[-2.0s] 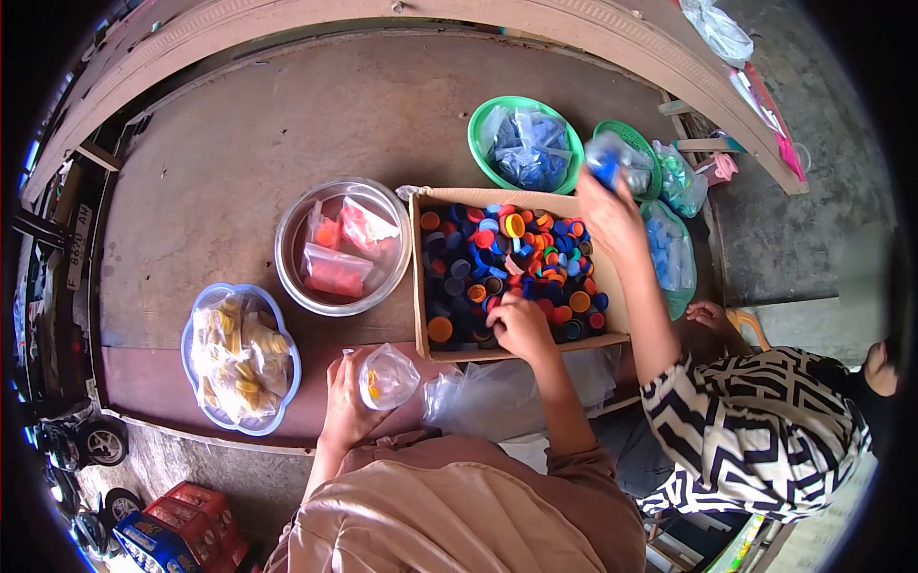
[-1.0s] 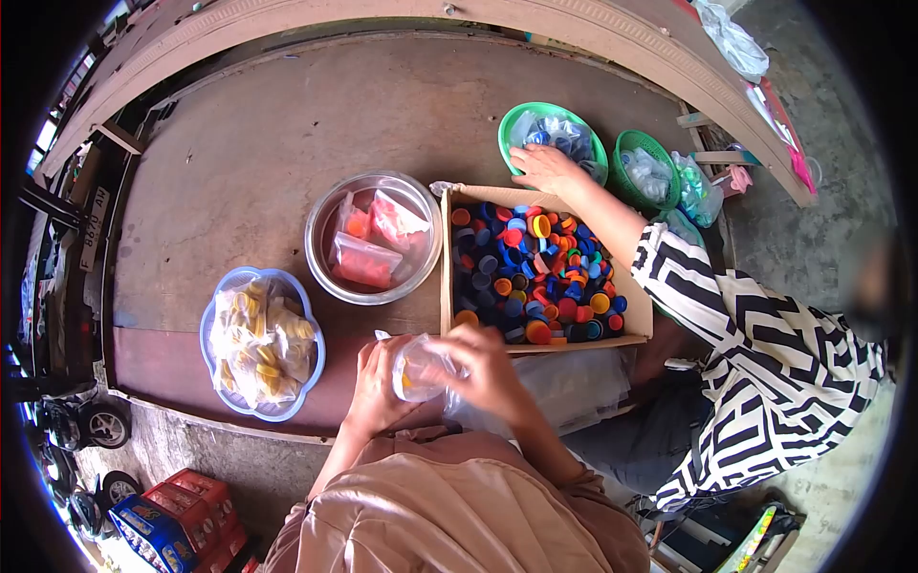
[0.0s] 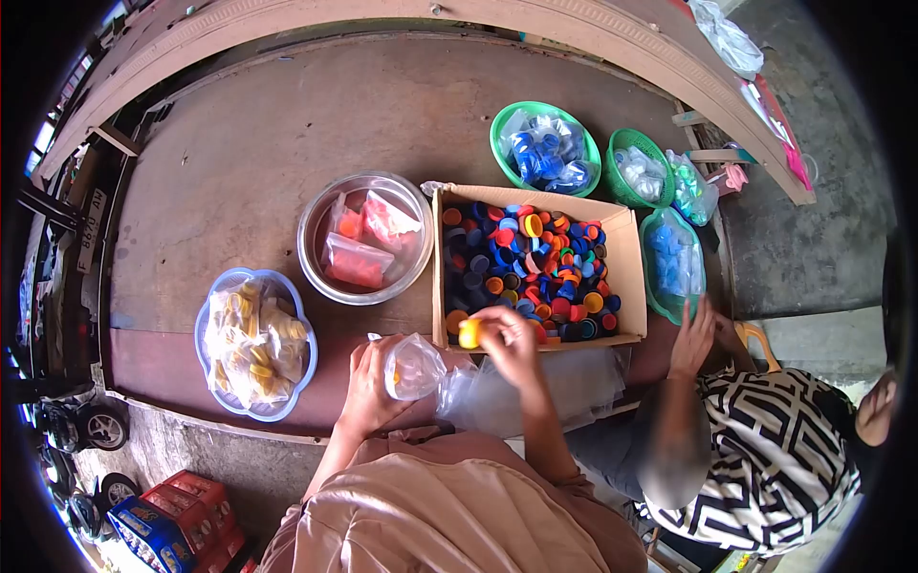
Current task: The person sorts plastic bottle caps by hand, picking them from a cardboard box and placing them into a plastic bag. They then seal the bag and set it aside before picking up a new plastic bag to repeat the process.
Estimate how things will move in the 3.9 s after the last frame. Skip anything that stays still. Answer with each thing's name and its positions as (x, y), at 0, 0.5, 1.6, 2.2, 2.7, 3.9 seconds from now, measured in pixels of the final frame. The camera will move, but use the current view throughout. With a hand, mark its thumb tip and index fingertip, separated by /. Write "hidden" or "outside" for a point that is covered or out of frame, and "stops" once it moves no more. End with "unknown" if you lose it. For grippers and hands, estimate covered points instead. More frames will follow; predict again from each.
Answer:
small clear plastic bag with yellow caps: (413, 368) (412, 369) (400, 385) (406, 381) (404, 377) (392, 381)
left hand: (417, 391)/(398, 339) (419, 394)/(396, 340) (409, 409)/(384, 356) (410, 408)/(388, 354) (414, 402)/(389, 350) (402, 402)/(377, 353)
right hand: (473, 329)/(471, 321) (479, 316)/(482, 310) (484, 299)/(482, 291) (486, 279)/(494, 274) (472, 319)/(460, 312) (497, 269)/(510, 248)

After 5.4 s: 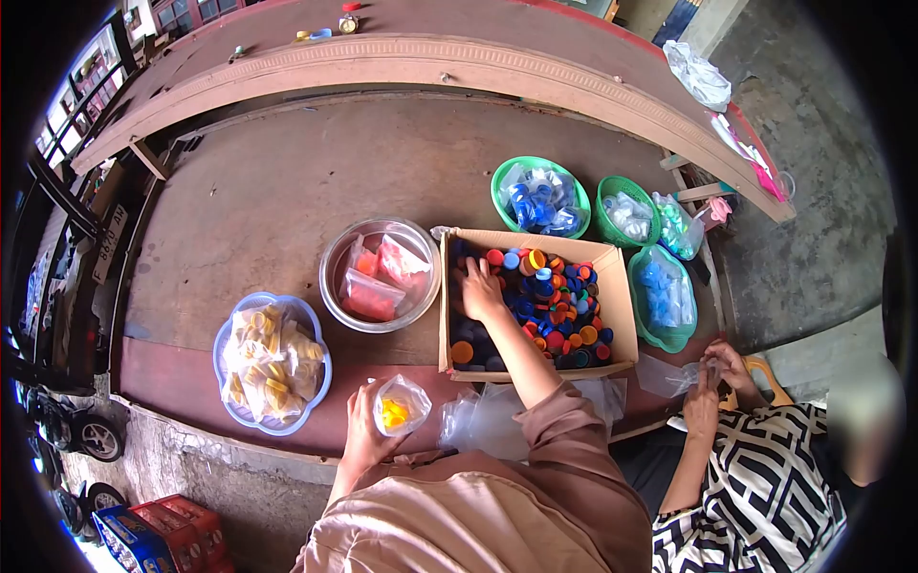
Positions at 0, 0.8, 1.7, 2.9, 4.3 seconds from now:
small clear plastic bag with yellow caps: (400, 407) (413, 426) (430, 430) stops
left hand: (411, 427)/(387, 382) (418, 447)/(396, 402) (435, 449)/(416, 406) stops
right hand: (459, 301)/(457, 273) (571, 263)/(551, 274) (467, 347)/(460, 306) (508, 318)/(504, 313) (478, 361)/(481, 347)

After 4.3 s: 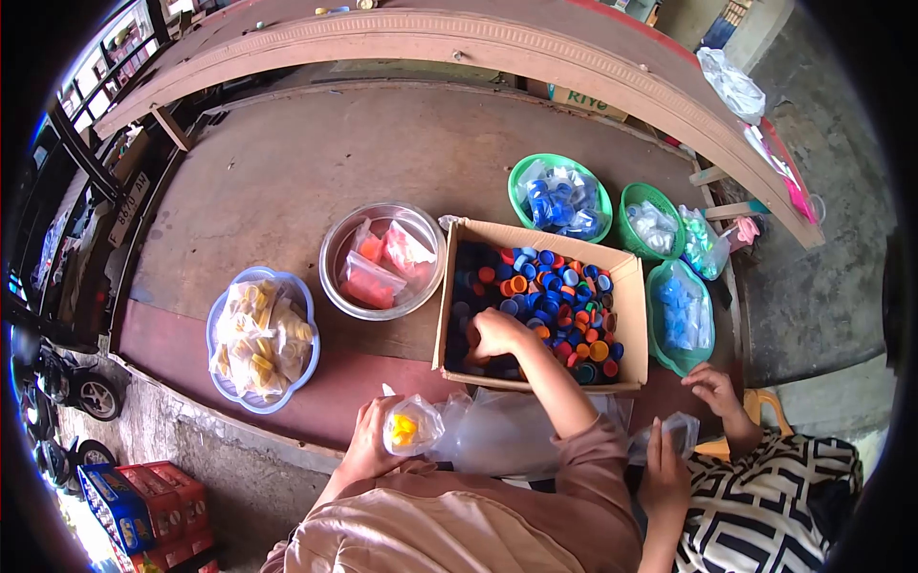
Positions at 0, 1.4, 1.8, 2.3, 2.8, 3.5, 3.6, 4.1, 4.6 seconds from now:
right hand: (473, 362)/(480, 347) (451, 365)/(460, 362) (464, 344)/(463, 317) (486, 319)/(489, 302) (466, 356)/(465, 341) (484, 351)/(482, 343) (482, 350)/(483, 342) (451, 354)/(450, 348) (485, 342)/(482, 338)

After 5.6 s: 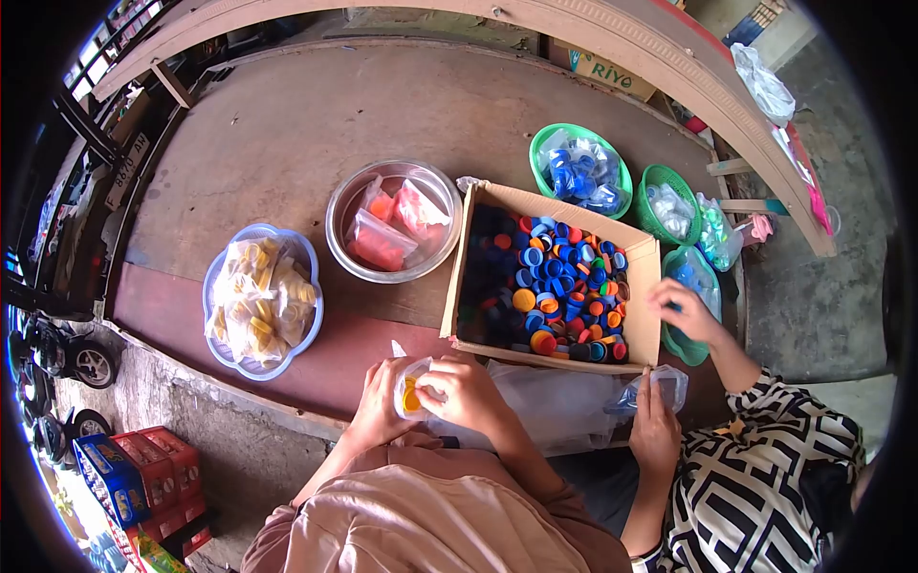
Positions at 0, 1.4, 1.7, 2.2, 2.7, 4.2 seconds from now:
yellow bottle cap: (412, 397) (420, 380) (420, 383) (422, 384) (411, 385) (419, 382)
right hand: (418, 387)/(424, 385) (484, 267)/(490, 239) (478, 290)/(485, 279) (511, 249)/(516, 235) (488, 287)/(492, 276) (560, 230)/(554, 228)

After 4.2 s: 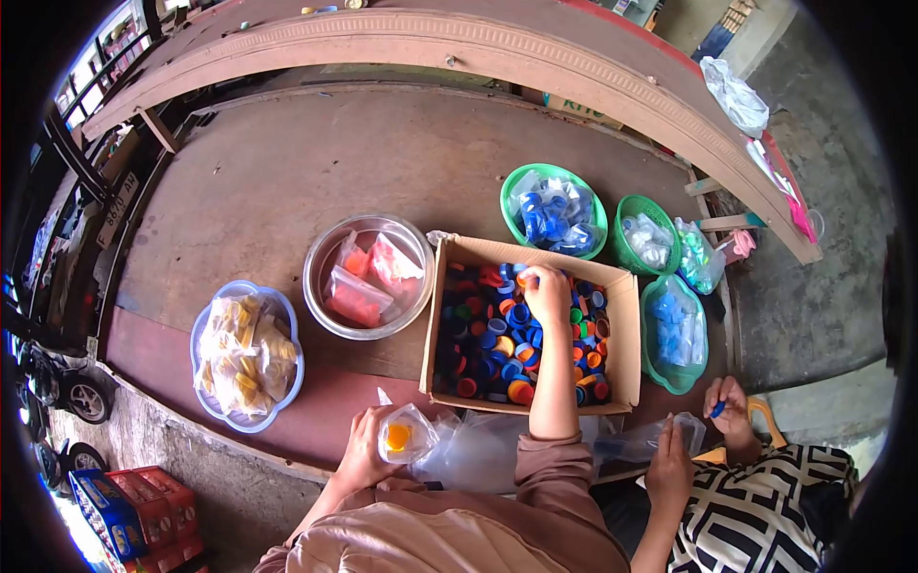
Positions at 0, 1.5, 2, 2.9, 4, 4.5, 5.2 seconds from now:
right hand: (532, 277)/(526, 275) (458, 310)/(467, 284) (517, 289)/(528, 271) (517, 287)/(520, 276) (497, 328)/(497, 329) (536, 299)/(538, 295) (552, 304)/(560, 303)

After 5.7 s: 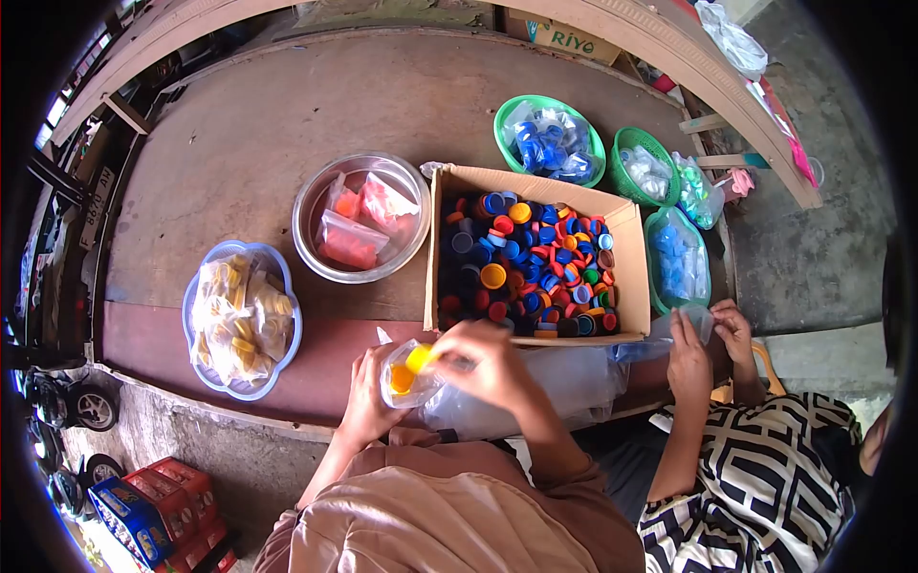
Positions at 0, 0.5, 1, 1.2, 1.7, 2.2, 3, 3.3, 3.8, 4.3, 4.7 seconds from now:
small clear plastic bag with yellow caps: (409, 375) (396, 385) (394, 398) (389, 405) (379, 404) (379, 395) (365, 354) (369, 344) (367, 341) (373, 343) (389, 354)
yellow bottle cap: (419, 358) (394, 377) hidden hidden hidden hidden hidden hidden hidden hidden hidden
yellow bottle cap: hidden hidden (510, 282) (510, 292) (524, 296) (376, 396) hidden hidden hidden hidden hidden
yellow bottle cap: hidden hidden hidden hidden hidden hidden hidden hidden hidden (512, 258) (386, 352)
left hand: (415, 398)/(395, 346) (411, 405)/(376, 355) (400, 426)/(372, 370) (393, 432)/(367, 378) (381, 431)/(361, 378) (382, 421)/(362, 367) (374, 380)/(352, 325) (378, 371)/(357, 316) (377, 366)/(351, 311) (382, 369)/(358, 314) (400, 383)/(381, 325)
right hand: (433, 374)/(435, 356) (516, 288)/(524, 281) (524, 284)/(529, 284) (524, 292)/(526, 293) (531, 300)/(534, 301) (413, 368)/(417, 351) (524, 227)/(518, 225) (544, 231)/(554, 229) (521, 291)/(544, 283) (518, 258)/(527, 257) (410, 350)/(421, 345)

